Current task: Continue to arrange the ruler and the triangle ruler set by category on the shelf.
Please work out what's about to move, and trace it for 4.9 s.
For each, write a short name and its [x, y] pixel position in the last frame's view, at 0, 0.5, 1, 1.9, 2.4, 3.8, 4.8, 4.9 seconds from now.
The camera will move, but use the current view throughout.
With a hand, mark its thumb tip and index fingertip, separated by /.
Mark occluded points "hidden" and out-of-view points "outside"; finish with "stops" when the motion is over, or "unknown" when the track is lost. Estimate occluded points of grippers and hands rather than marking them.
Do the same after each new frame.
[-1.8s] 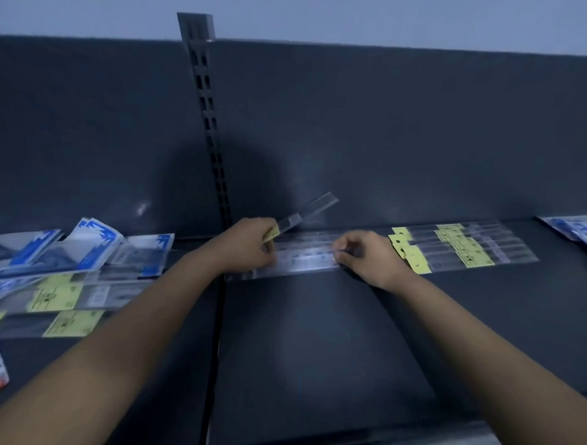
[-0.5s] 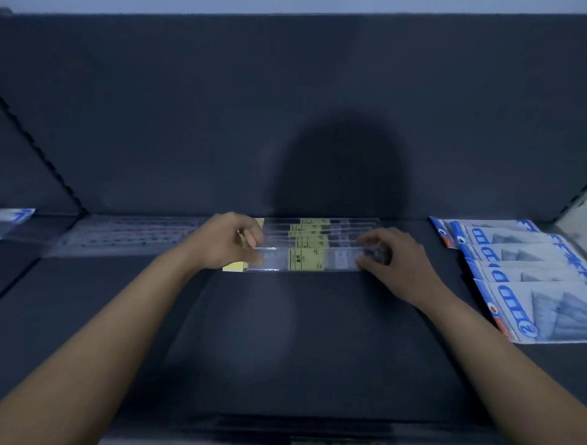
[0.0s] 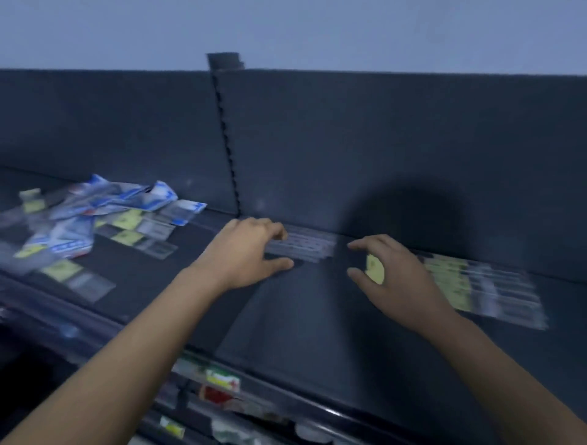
clear ruler with yellow label: [35, 209] [35, 209] [32, 212] [17, 177] [5, 174] [289, 282] [450, 283] [452, 291]
clear ruler with yellow label: hidden hidden hidden outside outside [218, 362] [468, 305] [472, 303]
left hand: [294, 258]/[286, 236] outside [8, 207]/[21, 200] [0, 179]/outside outside [276, 279]/[279, 277] [443, 267]/[422, 270] [429, 273]/[411, 278]
right hand: [349, 270]/[346, 249] [34, 272]/[46, 251] [32, 230]/[49, 224] [16, 209]/[34, 198] [15, 219]/[24, 212] [279, 396]/[267, 390] [491, 307]/[488, 304] [490, 304]/[479, 296]

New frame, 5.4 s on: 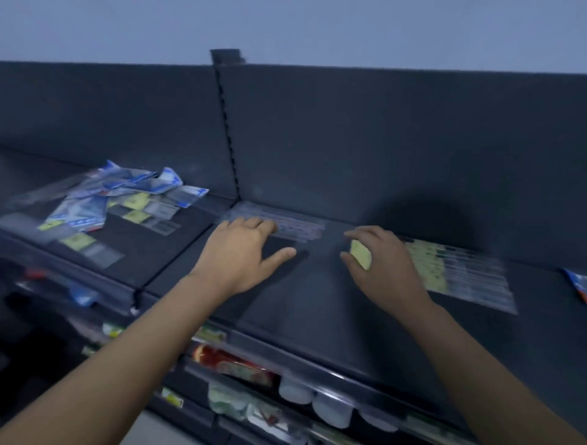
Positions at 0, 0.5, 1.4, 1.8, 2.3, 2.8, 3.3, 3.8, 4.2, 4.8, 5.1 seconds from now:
clear ruler with yellow label: [79, 241] [79, 241] [100, 226] [98, 210] [139, 242] [287, 338] [386, 309] [434, 292] [422, 282] stops
clear ruler in plain sleeve: hidden hidden hidden [48, 194] [136, 193] [257, 248] [328, 231] [350, 233] [326, 245] [257, 238] [276, 237]
left hand: [293, 248]/[273, 230] outside [42, 219]/[41, 210] [28, 185]/[22, 185] [89, 186]/[106, 184] [233, 250]/[234, 243] [319, 228]/[320, 225] [363, 228]/[365, 225] [338, 244]/[341, 241] [243, 232]/[241, 224] [255, 228]/[250, 220]
right hand: [343, 254]/[344, 235] [59, 251]/[77, 237] [72, 220]/[86, 207] [88, 208]/[75, 199] [116, 229]/[114, 225] [271, 330]/[263, 317] [379, 302]/[368, 288] [445, 288]/[429, 276] [405, 263]/[411, 232] [279, 244]/[272, 236] [294, 228]/[283, 226]

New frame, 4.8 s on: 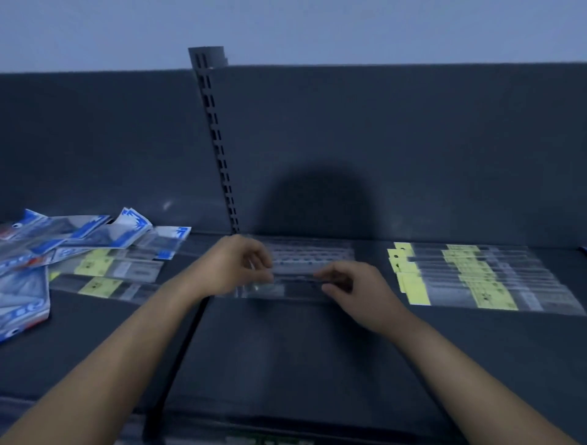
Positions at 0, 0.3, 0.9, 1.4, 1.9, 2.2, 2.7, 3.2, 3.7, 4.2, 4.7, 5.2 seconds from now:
clear ruler in plain sleeve: [280, 278] [295, 269] [298, 273] [315, 277] [315, 277] [315, 277] [315, 277] hidden hidden hidden hidden hidden
clear ruler with yellow label: [94, 267] [94, 267] [94, 267] [94, 267] [80, 267] [80, 268] [57, 218] [81, 199] [173, 224] [212, 247] [400, 289] [491, 300]
clear ruler in plain sleeve: hidden hidden hidden hidden hidden hidden [190, 245] [176, 265] [261, 279] [271, 278] stops
left hand: [275, 279]/[269, 270] [278, 268]/[272, 259] [282, 262]/[277, 252] [110, 248]/[116, 231] [85, 270]/[104, 252] [98, 275]/[94, 258] [77, 226]/[79, 228] [107, 189]/[106, 200] [192, 218]/[190, 229] [227, 242]/[226, 247] [384, 293]/[405, 277] [462, 293]/[467, 281]
right hand: [325, 285]/[314, 277] [333, 260]/[319, 260] [293, 273]/[295, 255] [130, 264]/[147, 242] [113, 270]/[126, 259] [113, 267]/[128, 254] [183, 247]/[191, 234] [172, 261]/[165, 254] [282, 270]/[273, 272] [300, 247]/[313, 200] [472, 297]/[474, 283] [547, 301]/[550, 287]

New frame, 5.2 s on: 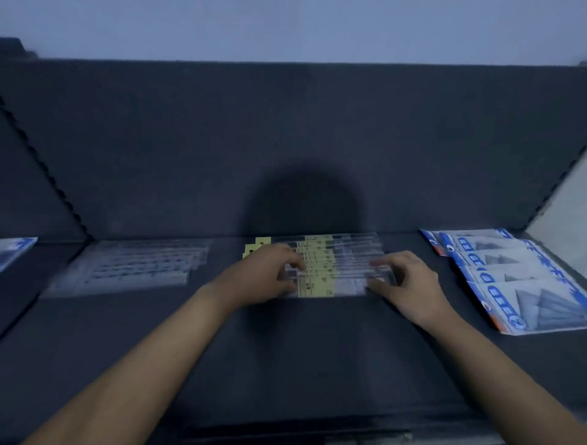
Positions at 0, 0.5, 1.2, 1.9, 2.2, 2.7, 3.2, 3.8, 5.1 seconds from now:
blue and white triangle ruler set pack: outside outside outside outside outside outside outside outside [347, 282]
left hand: [296, 282]/[305, 270] [248, 287]/[237, 259] outside outside outside outside outside outside [355, 265]/[354, 267]
right hand: [367, 282]/[368, 268] [296, 279]/[295, 242] outside outside outside outside outside outside [388, 274]/[396, 226]

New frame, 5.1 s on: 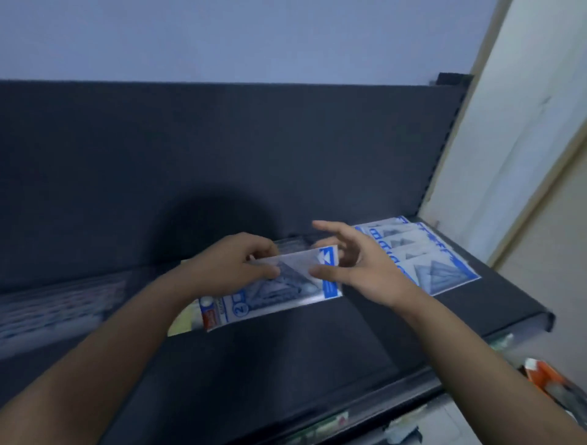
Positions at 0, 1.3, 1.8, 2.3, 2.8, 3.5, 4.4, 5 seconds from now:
blue and white triangle ruler set pack: [273, 287] [442, 278] stops
clear ruler in plain sleeve: hidden hidden hidden hidden outside outside outside [124, 292]
clear ruler with yellow label: outside outside outside outside outside outside outside [244, 317]
left hand: [280, 270]/[281, 271] [296, 365]/[231, 306] unknown
right hand: [310, 272]/[311, 227] [323, 337]/[296, 270] outside unknown

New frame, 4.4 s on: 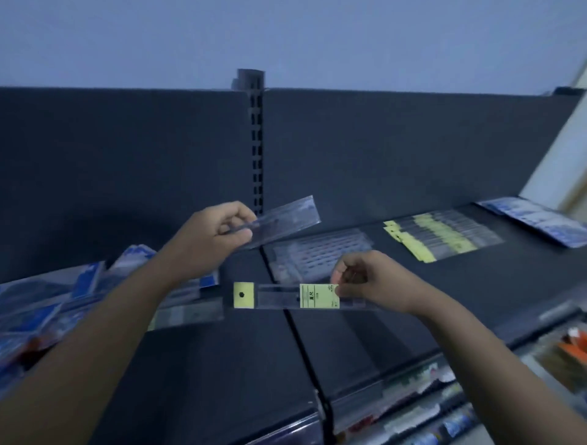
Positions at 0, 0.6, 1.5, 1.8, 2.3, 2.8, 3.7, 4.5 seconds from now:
clear ruler in plain sleeve: [261, 229] [442, 224] [581, 219] outside [535, 238] [385, 267] [362, 269] hidden
clear ruler with yellow label: [318, 295] [474, 252] [472, 251] [472, 251] [472, 251] [472, 251] hidden hidden
clear ruler in plain sleeve: hidden hidden hidden hidden hidden hidden [2, 351] outside
clear ruler with yellow label: [154, 318] [154, 318] [154, 318] [154, 318] [154, 318] [154, 318] [154, 318] [135, 326]
left hand: [249, 231]/[257, 229] [430, 225]/[438, 226] [576, 221]/[573, 214] [583, 227]/[573, 225] [510, 240]/[505, 238] [354, 273]/[356, 267] [210, 301]/[185, 272] outside
right hand: [338, 292]/[337, 288] [486, 248]/[489, 244] outside outside [539, 235]/[540, 223] [401, 259]/[395, 248] [253, 294]/[241, 272] [128, 331]/[140, 311]

